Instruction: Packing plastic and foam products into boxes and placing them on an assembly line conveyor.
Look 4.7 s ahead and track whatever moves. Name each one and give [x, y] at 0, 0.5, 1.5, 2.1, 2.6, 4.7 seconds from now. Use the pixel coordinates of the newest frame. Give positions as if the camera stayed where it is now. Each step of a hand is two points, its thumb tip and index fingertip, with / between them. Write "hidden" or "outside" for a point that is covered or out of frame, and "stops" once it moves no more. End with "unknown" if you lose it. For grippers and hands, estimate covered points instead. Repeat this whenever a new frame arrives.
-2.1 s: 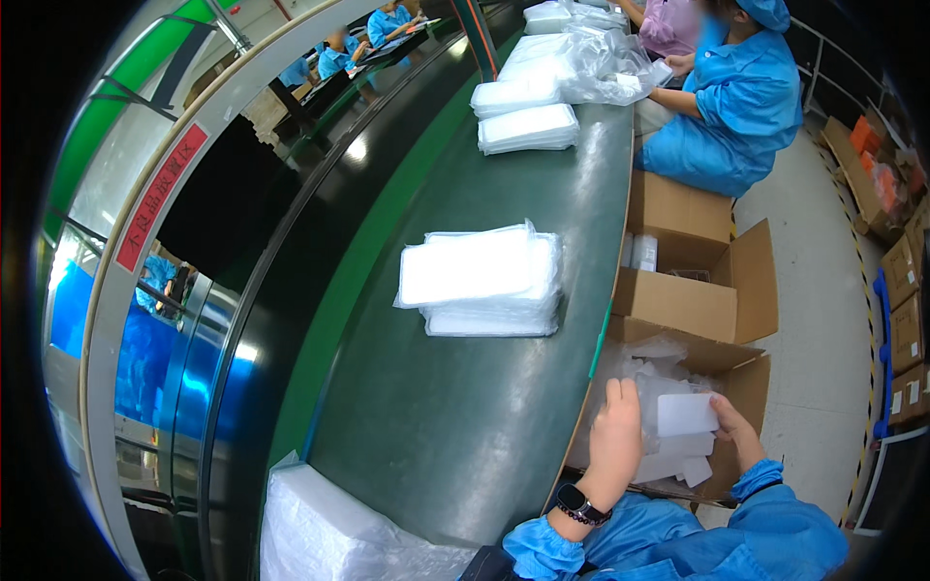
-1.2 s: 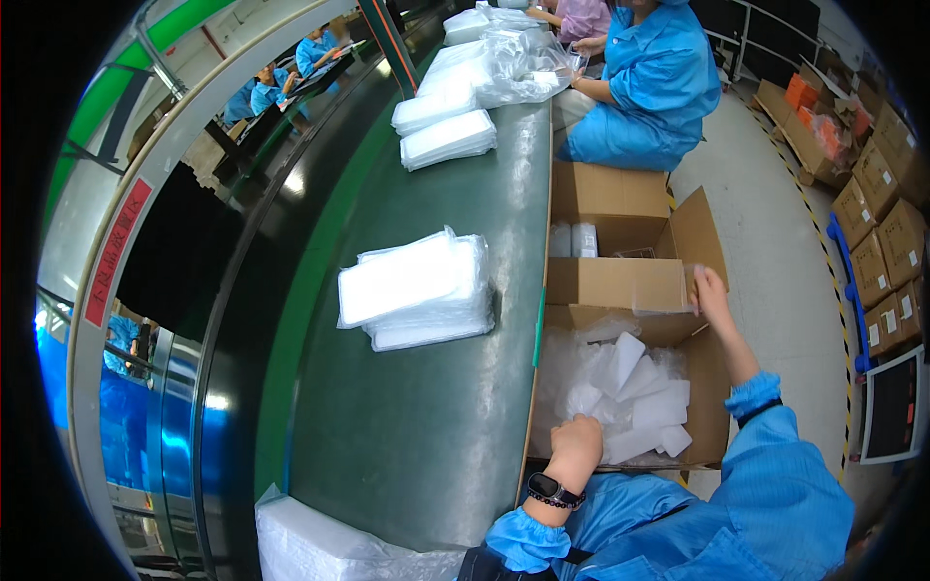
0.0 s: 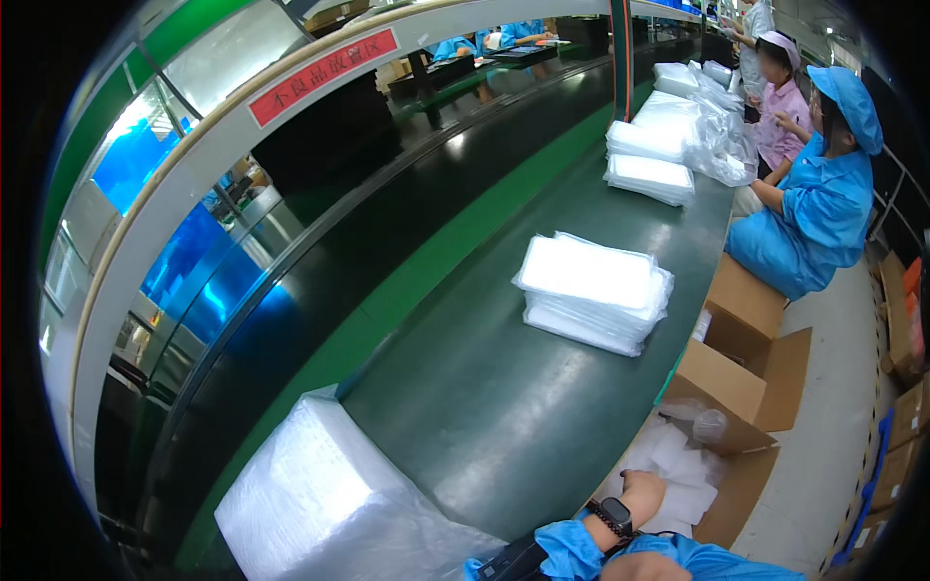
clear phone case (bagged with white foam insert): [586, 272] [586, 272] [586, 272] [586, 272] [586, 272] [705, 425]
left hand: [645, 495]/[645, 491] [646, 492]/[645, 489] [646, 494]/[646, 490] [646, 493]/[647, 489] [643, 495]/[643, 491] [690, 431]/[683, 425]

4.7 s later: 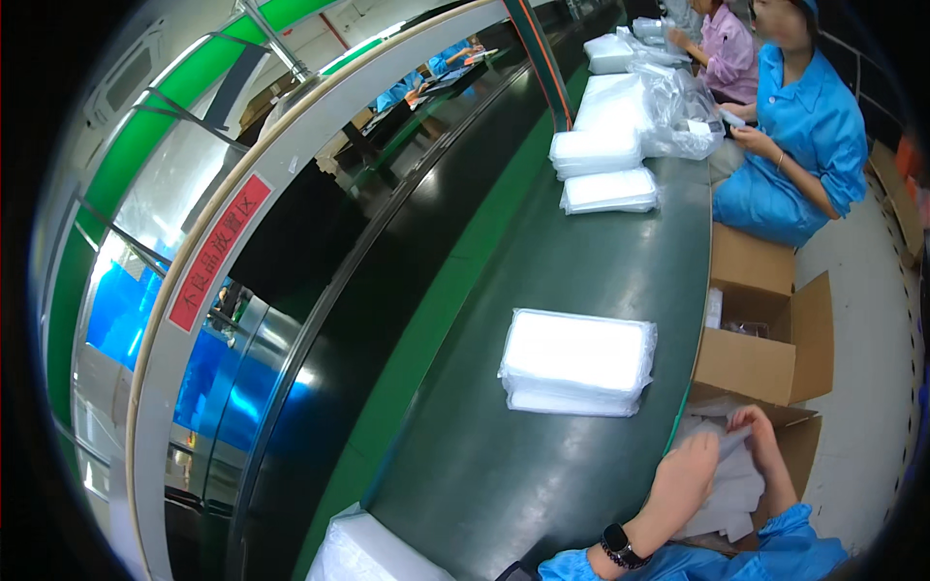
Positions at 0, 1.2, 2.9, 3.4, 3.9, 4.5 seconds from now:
clear phone case (bagged with white foam insert): [577, 350] [577, 350] [577, 350] [616, 365] [758, 417] [743, 432]
left hand: [712, 458]/[704, 456] [690, 460]/[694, 457] [722, 507]/[721, 497] [719, 488]/[711, 483] [737, 434]/[734, 435] [722, 432]/[714, 432]
right hand: [762, 420]/[750, 418] [728, 423]/[719, 418] [668, 348]/[676, 304] [681, 357]/[687, 325] [778, 413]/[775, 395] [760, 436]/[751, 422]

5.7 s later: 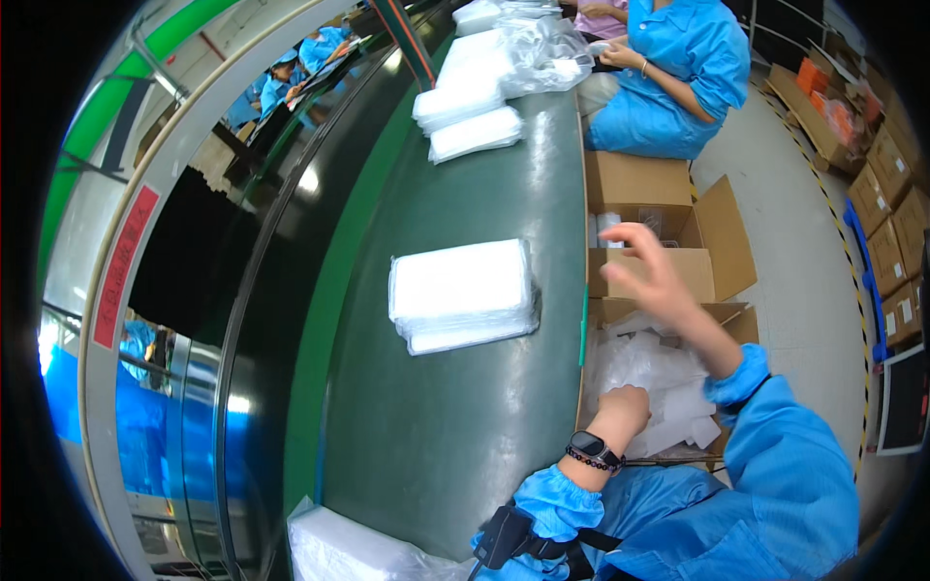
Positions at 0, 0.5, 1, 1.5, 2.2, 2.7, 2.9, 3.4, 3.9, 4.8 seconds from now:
clear phone case (bagged with white foam insert): [459, 279] [483, 282] [708, 340] [698, 356] [706, 230] hidden hidden hidden hidden hidden
clear phone case (bagged with white foam insert): hidden hidden [471, 273] [471, 273] [471, 273] [476, 279] [466, 276] [538, 296] [647, 325] [699, 250]
left hand: [647, 415]/[632, 405] [656, 385]/[657, 385] [690, 339]/[684, 354] [658, 345]/[653, 350] [666, 361]/[657, 351] [428, 302]/[412, 301] [406, 295]/[388, 288] [460, 295]/[461, 296] [600, 327]/[597, 321] [666, 403]/[662, 386]
right hand: [609, 273]/[610, 238] [549, 272]/[549, 228] [732, 320]/[725, 302] [731, 344]/[718, 341] [730, 218]/[730, 231] [515, 284]/[525, 235] [516, 276]/[519, 225] [598, 291]/[584, 262] [683, 306]/[668, 290] [734, 239]/[728, 251]

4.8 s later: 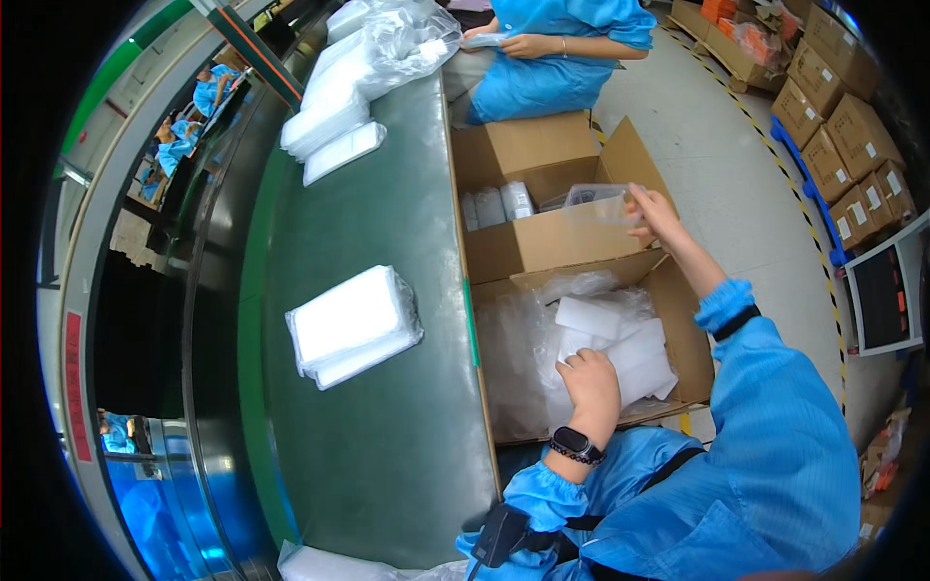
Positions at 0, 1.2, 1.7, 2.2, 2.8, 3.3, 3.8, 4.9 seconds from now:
clear phone case (bagged with white foam insert): [346, 317] [617, 294] [600, 323] [636, 298] hidden hidden hidden hidden
clear phone case (bagged with white foam insert): hidden [341, 329] [341, 329] [341, 329] [341, 329] [341, 329] [595, 293] [619, 309]
left hand: [596, 376]/[588, 358] [575, 272]/[598, 272] [573, 308]/[567, 318] [566, 365]/[558, 355] [569, 376]/[565, 372] [587, 362]/[588, 357] [524, 285]/[551, 284] [570, 364]/[569, 361]
right hand: [634, 187]/[632, 201] [661, 254]/[650, 239] [633, 287]/[617, 286] [645, 262]/[657, 269] [524, 213]/[520, 206] [377, 322]/[369, 275] [625, 266]/[612, 244] [632, 300]/[640, 294]

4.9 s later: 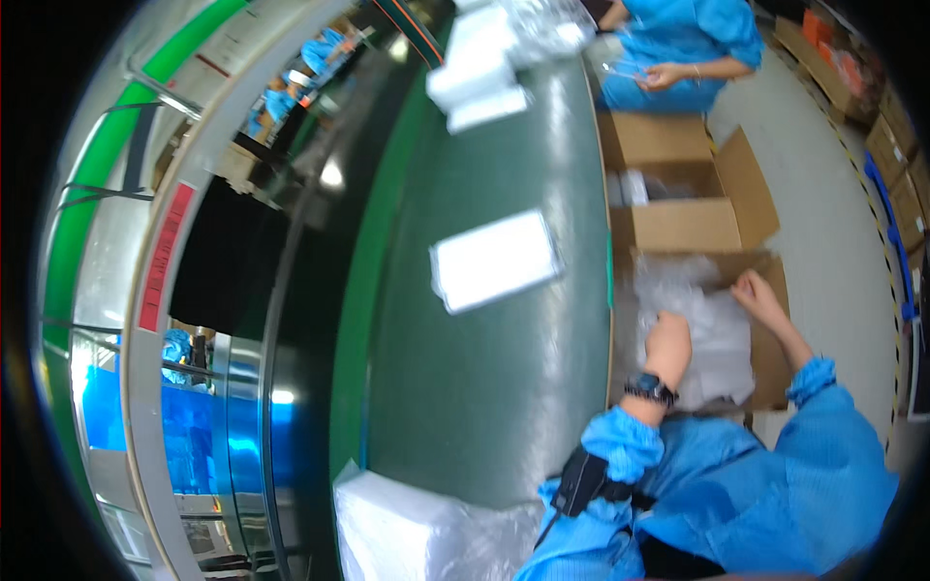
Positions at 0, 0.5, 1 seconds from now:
clear phone case (bagged with white foam insert): [722, 298] [728, 215] hidden
left hand: [674, 338]/[673, 334] [683, 358]/[673, 351] [688, 360]/[685, 355]
right hand: [735, 292]/[742, 289] [757, 197]/[753, 215] [532, 253]/[536, 203]

